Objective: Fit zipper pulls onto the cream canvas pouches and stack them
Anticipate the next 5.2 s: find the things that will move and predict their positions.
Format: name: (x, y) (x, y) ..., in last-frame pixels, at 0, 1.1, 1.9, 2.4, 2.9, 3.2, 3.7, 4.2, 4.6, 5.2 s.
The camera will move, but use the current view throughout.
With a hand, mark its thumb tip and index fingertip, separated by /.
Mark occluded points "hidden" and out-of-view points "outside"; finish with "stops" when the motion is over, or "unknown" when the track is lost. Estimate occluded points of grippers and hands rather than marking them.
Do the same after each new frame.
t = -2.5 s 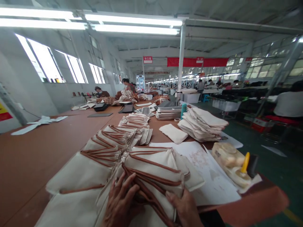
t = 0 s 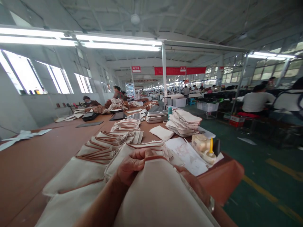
cream canvas pouch with brown trim: (159, 199) outside (169, 206) (172, 188) (170, 187) (173, 191) (174, 193) (175, 196) (175, 197) (172, 200)
left hand: (142, 162)/(141, 164) (164, 209)/(163, 224) (171, 203)/(176, 201) (173, 191)/(169, 187) (173, 183)/(170, 188) (170, 181)/(170, 186) (171, 180)/(171, 186) (170, 182)/(171, 187) (173, 184)/(170, 188) (178, 179)/(172, 195)
right hand: (173, 177)/(166, 170) (179, 203)/outside (182, 194)/(173, 192) (182, 171)/(179, 177) (171, 177)/(173, 180) (171, 177)/(174, 183) (172, 178)/(175, 182) (174, 181)/(176, 184) (174, 182)/(176, 183) (181, 195)/(177, 195)

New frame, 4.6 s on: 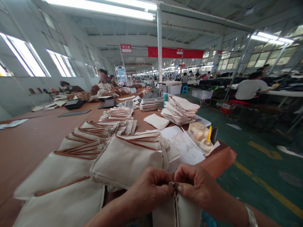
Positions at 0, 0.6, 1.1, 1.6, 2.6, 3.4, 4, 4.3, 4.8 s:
cream canvas pouch with brown trim: (177, 209) (174, 218) (182, 217) (182, 217) (185, 219) outside (182, 226) (185, 225) (203, 223)
left hand: (174, 192)/(170, 196) (182, 190)/(173, 208) (176, 201)/(176, 209) (173, 202)/(174, 197) (166, 201)/(168, 206) (178, 201)/(159, 215) (179, 205)/(165, 213) (180, 204)/(167, 211) (193, 219)/(170, 206)
right hand: (176, 188)/(178, 189) (185, 208)/(179, 208) (183, 199)/(197, 212) (182, 198)/(188, 211) (181, 203)/(179, 209) (188, 211)/(187, 220) (182, 204)/(183, 210) (183, 205)/(193, 215) (210, 174)/(202, 190)

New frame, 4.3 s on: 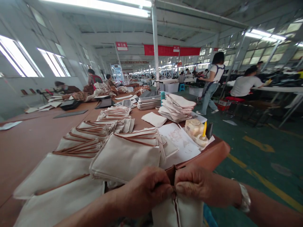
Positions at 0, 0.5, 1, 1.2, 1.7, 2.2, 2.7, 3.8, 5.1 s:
cream canvas pouch with brown trim: (177, 208) (192, 204) (175, 200) (169, 212) (176, 196) (178, 197) (181, 199) (184, 211) (179, 212)
left hand: (173, 191)/(162, 198) (183, 201)/(164, 192) (166, 202)/(165, 188) (189, 221)/(175, 196) (170, 183)/(172, 186) (168, 177)/(168, 183) (174, 178)/(174, 186) (182, 194)/(179, 203) (170, 201)/(172, 203)
right hand: (175, 191)/(185, 199) (199, 162)/(193, 177) (197, 192)/(196, 186) (178, 204)/(175, 200) (177, 182)/(184, 190) (177, 176)/(179, 180) (178, 180)/(180, 180) (193, 183)/(188, 192) (181, 196)/(188, 204)

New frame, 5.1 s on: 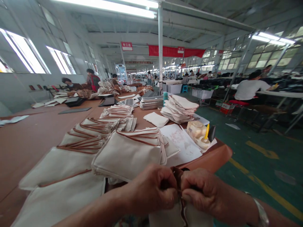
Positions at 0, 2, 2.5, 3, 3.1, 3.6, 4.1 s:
cream canvas pouch with brown trim: (128, 156) (128, 161) (128, 172) (130, 196) (145, 194) (152, 193) (158, 201)
left hand: (171, 199)/(173, 202) (147, 150)/(150, 150) unknown
right hand: (183, 195)/(190, 204) (156, 126)/(154, 128) (142, 146)/(141, 142) (145, 140)/(140, 138) (154, 149)/(145, 145) (170, 171)/(161, 174) (161, 180)/(166, 181)

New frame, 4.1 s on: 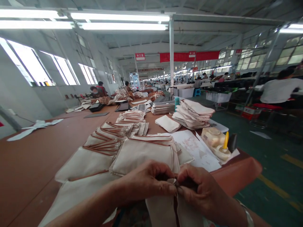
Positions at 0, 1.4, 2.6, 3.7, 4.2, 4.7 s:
cream canvas pouch with brown trim: (174, 209) (182, 211) (191, 221) (192, 225) outside (187, 226)
left hand: (178, 194)/(178, 189) (177, 191)/(177, 197) (192, 198)/(182, 209) (171, 202)/(179, 197) (178, 197)/(178, 201) (172, 189)/(176, 195)
right hand: (177, 189)/(181, 190) (181, 189)/(183, 191) (196, 199)/(202, 214) (193, 222)/(188, 215) (188, 208)/(182, 205) (197, 218)/(199, 218)

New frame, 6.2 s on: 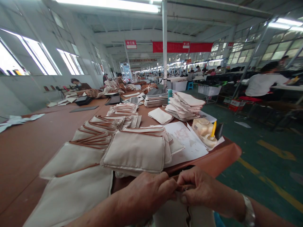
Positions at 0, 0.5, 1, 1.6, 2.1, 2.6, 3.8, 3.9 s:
cream canvas pouch with brown trim: (182, 213) (187, 217) (183, 214) (189, 214) (181, 220) (188, 194) (181, 198) (181, 199)
left hand: (170, 197)/(173, 193) (171, 202)/(171, 202) (178, 186)/(165, 198) (182, 195)/(171, 198) (208, 206)/(192, 204) (165, 197)/(166, 181) (172, 185)/(170, 190) (170, 186)/(169, 190)
right hand: (181, 205)/(179, 199) (182, 212)/(183, 206) (183, 192)/(193, 203) (188, 190)/(195, 204) (210, 213)/(190, 181) (205, 180)/(206, 184) (176, 183)/(183, 184) (177, 183)/(181, 185)

